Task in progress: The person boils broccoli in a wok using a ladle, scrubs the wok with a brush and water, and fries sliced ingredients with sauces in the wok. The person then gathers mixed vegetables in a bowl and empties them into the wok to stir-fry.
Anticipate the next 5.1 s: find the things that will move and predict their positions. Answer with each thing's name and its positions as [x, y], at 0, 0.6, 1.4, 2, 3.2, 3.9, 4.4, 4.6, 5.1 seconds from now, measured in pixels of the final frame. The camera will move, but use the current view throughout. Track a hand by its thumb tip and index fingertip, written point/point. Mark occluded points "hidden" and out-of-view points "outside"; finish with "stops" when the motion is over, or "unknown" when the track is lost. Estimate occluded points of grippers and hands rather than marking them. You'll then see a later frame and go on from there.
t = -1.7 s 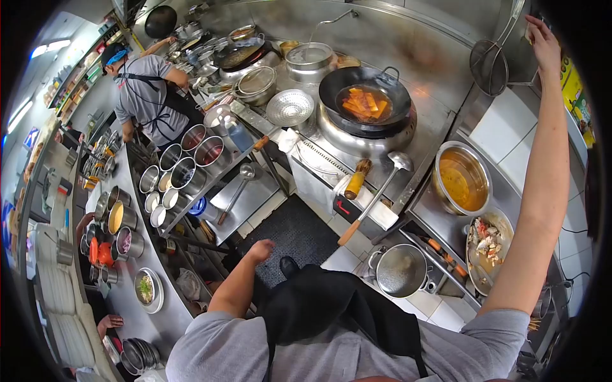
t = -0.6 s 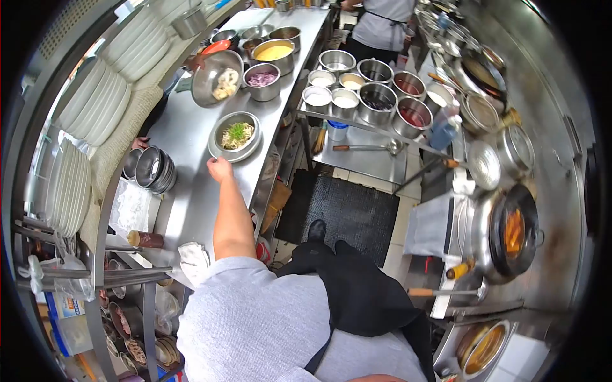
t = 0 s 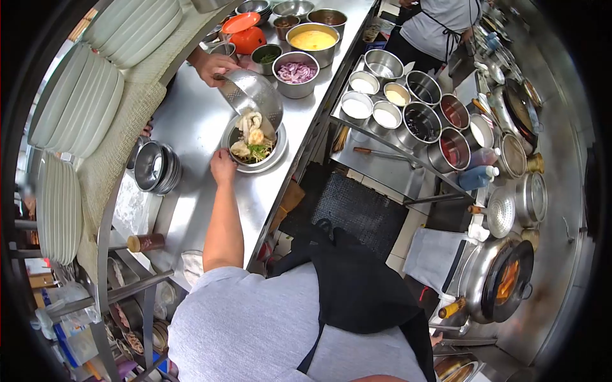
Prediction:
small steel bowl of vegetables: [253, 143] [256, 137] [437, 206] [502, 238] [506, 227] [505, 230] [503, 227] [503, 228] [506, 235]
pale seafood pieces: [251, 129] [251, 129] [251, 129] [548, 254] [555, 236] [532, 229] [520, 229] [517, 225] [522, 216]
left hand: [224, 152]/[226, 151] [238, 154]/[239, 153] [418, 197]/[417, 195] [516, 232]/[515, 223] [532, 233]/[534, 232] [522, 220]/[522, 220] [516, 225]/[513, 233] [517, 224]/[513, 229] [526, 219]/[533, 224]
right hand: [432, 334]/[444, 332] [441, 271]/[443, 262] [445, 227]/[443, 225] [500, 257]/[500, 254] [503, 242]/[503, 240] [501, 244]/[501, 242] [502, 243]/[501, 241] [501, 244]/[500, 242] [502, 250]/[502, 247]

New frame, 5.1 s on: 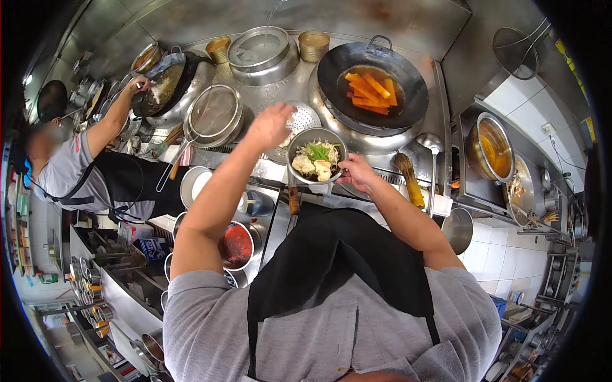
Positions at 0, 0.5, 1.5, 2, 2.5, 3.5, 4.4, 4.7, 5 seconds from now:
small steel bowl of vegetables: [318, 157] [317, 159] [329, 159] [325, 162] [326, 166] [347, 188] [355, 182] [268, 174] [253, 165]
white cloth towel: [350, 220] [350, 220] [350, 220] [350, 220] [350, 220] [350, 220] [345, 214] [334, 229] [321, 230]
pale seafood pieces: [286, 137] [287, 136] [287, 136] [287, 136] [317, 139] [288, 138] stops
left hand: [290, 133]/[295, 115] [297, 161]/[303, 148] [320, 183]/[335, 169] [323, 185]/[330, 178] [310, 141]/[315, 129] [321, 219]/[319, 206] [331, 234]/[324, 225] [309, 277]/[303, 265] [286, 284]/[281, 274]
right hand: [339, 165]/[336, 161] [337, 167]/[334, 164] [345, 173]/[343, 168] [345, 176]/[341, 170] [347, 176]/[344, 171] [365, 202]/[363, 196] [379, 190]/[375, 183] [290, 174]/[288, 171] [268, 168]/[266, 163]

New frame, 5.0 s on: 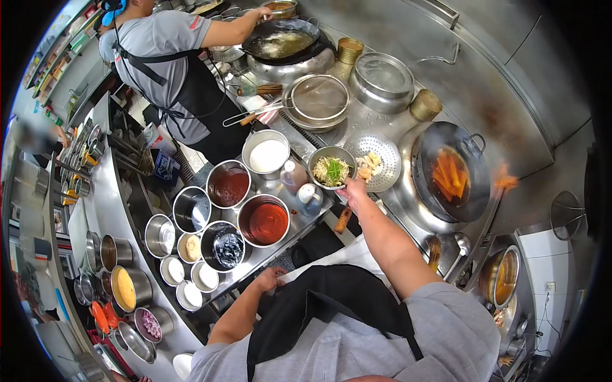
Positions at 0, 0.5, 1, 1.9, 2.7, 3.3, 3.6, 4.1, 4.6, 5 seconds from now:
long steel ladle with wooden handle: [458, 256] [458, 256] [458, 256] [455, 297] [483, 259] [482, 211] [479, 206] [483, 224] [471, 232] [484, 239]
white cloth towel: [342, 258] [339, 255] [355, 253] [353, 260] [376, 255] stops
left hand: [284, 285]/[285, 273] [289, 272]/[292, 261] [303, 276]/[298, 272] [323, 294]/[321, 291] [265, 301]/[263, 296] [276, 308]/[274, 306] [280, 313]/[280, 309] [278, 308]/[280, 304] [264, 283]/[266, 276] [269, 290]/[273, 284]
right hand: [344, 180]/[344, 175] [349, 185]/[350, 186] [430, 311]/[430, 307] [420, 308]/[428, 306] [453, 275]/[469, 263] [464, 232]/[475, 216] [464, 234]/[474, 215] [475, 246]/[482, 230] [462, 256]/[467, 240] [462, 280]/[478, 256]

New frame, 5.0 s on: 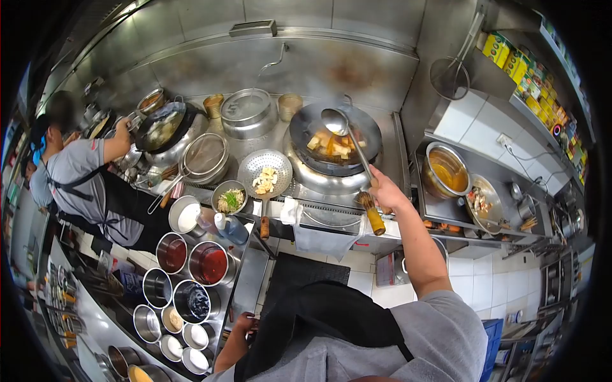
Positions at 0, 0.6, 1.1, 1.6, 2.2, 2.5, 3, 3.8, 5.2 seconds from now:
long steel ladle with wooden handle: [356, 149] [348, 159] [346, 146] [365, 142] [366, 146] [350, 154] [351, 159] [343, 159] [395, 165]
left hand: [252, 320]/[253, 313] [246, 309]/[247, 300] [247, 331]/[247, 327] [253, 333]/[253, 328] [247, 327]/[249, 319] [248, 333]/[250, 325] [245, 329]/[249, 320] [253, 321]/[251, 312] [255, 323]/[253, 319]
right hand: [373, 192]/[372, 166] [363, 201]/[359, 177] [350, 183]/[352, 160] [364, 166]/[367, 148] [362, 172]/[368, 154] [347, 170]/[351, 161] [355, 187]/[359, 169] [354, 192]/[349, 173] [386, 211]/[395, 190]

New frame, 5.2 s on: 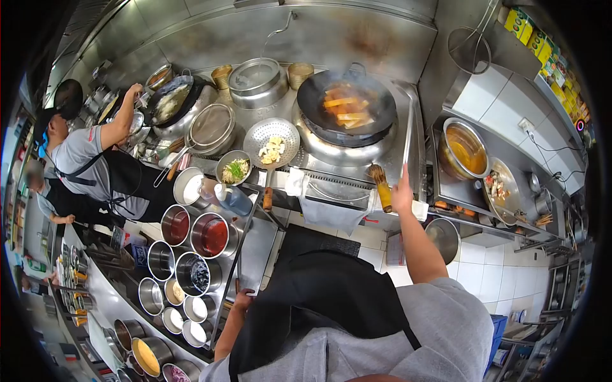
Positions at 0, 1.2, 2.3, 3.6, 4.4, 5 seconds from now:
long steel ladle with wooden handle: [408, 138] [407, 192] stops
white cloth towel: [331, 216] [331, 216] [331, 216] [350, 240] [342, 234] [344, 236]
left hand: [255, 297]/[255, 292] [263, 297]/[264, 293] [245, 314]/[248, 310] [313, 277]/[313, 271] [345, 270]/[342, 264] [357, 275]/[348, 276]
right hand: [396, 188]/[407, 165] [300, 344]/[313, 343] [365, 238]/[371, 225] [383, 302]/[387, 295] [346, 288]/[336, 275] [358, 277]/[355, 275]

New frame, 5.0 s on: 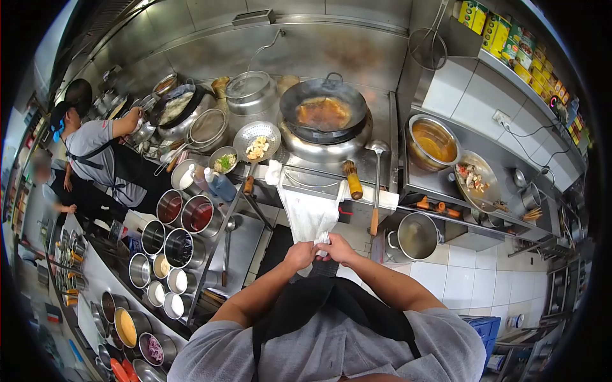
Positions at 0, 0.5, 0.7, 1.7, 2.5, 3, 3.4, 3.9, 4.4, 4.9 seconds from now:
long steel ladle with wooden handle: [378, 185] [378, 185] [378, 185] [378, 185] [375, 186] [387, 149] [354, 139] [351, 111] [326, 114] [328, 121]
white cloth towel: [311, 216] [312, 215] [295, 215] [294, 220] [308, 207] stops
left hand: [318, 246]/[312, 249] [298, 248]/[297, 244] [256, 264]/[255, 260] [256, 282]/[258, 279] [257, 291]/[256, 289] [253, 309]/[256, 304] [259, 305]/[255, 296] [243, 301]/[244, 296] [222, 276]/[225, 268] [233, 266]/[238, 263]
right hand: [318, 245]/[316, 244] [321, 251]/[323, 246] [362, 265]/[364, 262] [361, 272]/[361, 271] [376, 220]/[376, 221] [377, 194]/[380, 189] [362, 186]/[363, 178] [340, 128]/[351, 117] [310, 130]/[324, 117] [341, 153]/[340, 133]

